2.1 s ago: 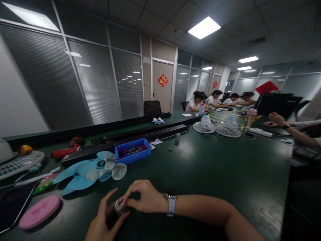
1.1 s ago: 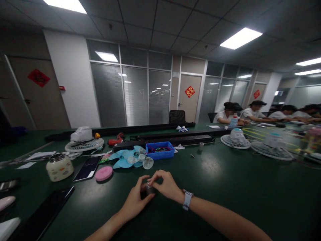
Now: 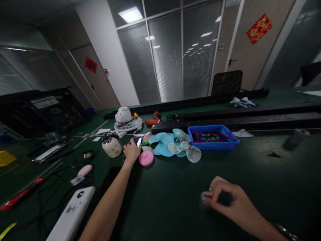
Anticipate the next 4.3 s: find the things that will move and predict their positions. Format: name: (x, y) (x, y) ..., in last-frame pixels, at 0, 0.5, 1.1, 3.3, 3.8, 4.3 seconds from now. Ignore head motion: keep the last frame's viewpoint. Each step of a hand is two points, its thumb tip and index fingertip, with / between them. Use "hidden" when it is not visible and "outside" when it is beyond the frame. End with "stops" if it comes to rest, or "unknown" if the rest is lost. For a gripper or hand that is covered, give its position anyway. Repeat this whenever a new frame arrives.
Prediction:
left hand: (140, 144)/(132, 139) (127, 145)/(128, 138) (126, 149)/(133, 137) (130, 152)/(132, 145) unknown

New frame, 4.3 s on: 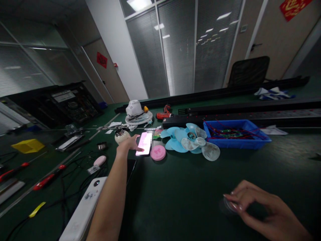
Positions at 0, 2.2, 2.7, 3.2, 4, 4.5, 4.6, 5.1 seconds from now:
right hand: (236, 209)/(239, 213) (233, 206)/(240, 210) (232, 205)/(239, 209) (232, 206)/(240, 210) (236, 207)/(237, 208) (251, 209)/(252, 199) (260, 205)/(261, 196) (261, 213)/(258, 203)

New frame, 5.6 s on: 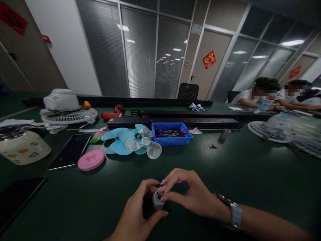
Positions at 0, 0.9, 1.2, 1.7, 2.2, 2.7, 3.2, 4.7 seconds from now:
right hand: (165, 200)/(166, 194) (161, 210)/(164, 195) (161, 200)/(160, 193) (178, 188)/(179, 180) (184, 193)/(180, 183) (161, 200)/(160, 194) (162, 208)/(158, 194) (170, 197)/(170, 194)

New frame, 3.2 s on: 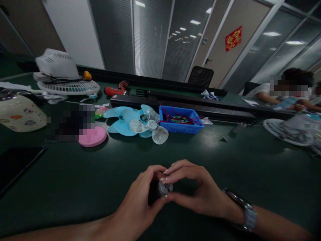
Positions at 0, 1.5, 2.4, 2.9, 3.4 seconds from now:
right hand: (170, 198)/(167, 183) (179, 188)/(180, 185) (168, 187)/(169, 185) (187, 188)/(185, 179) (184, 180)/(180, 175)

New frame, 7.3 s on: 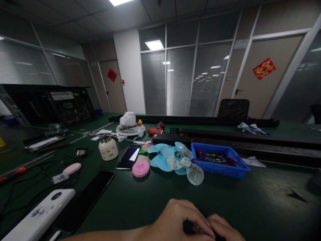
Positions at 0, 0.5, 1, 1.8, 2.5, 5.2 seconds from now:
small cylindrical metal motor: hidden hidden outside outside (209, 226) (213, 227)
left hand: outside/(219, 239) outside/(214, 238) outside (189, 218)/(188, 217) (209, 222)/(215, 222) (213, 228)/(217, 223)

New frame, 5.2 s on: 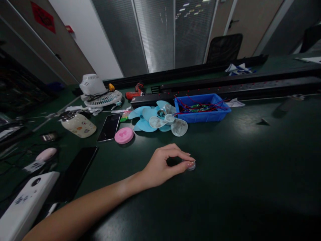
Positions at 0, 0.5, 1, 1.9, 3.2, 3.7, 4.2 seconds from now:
left hand: (191, 166)/(195, 161) (191, 166)/(194, 162) (179, 153)/(183, 152) (187, 160)/(192, 160) (189, 161)/(196, 160) (187, 161)/(191, 160) (173, 155)/(175, 154)

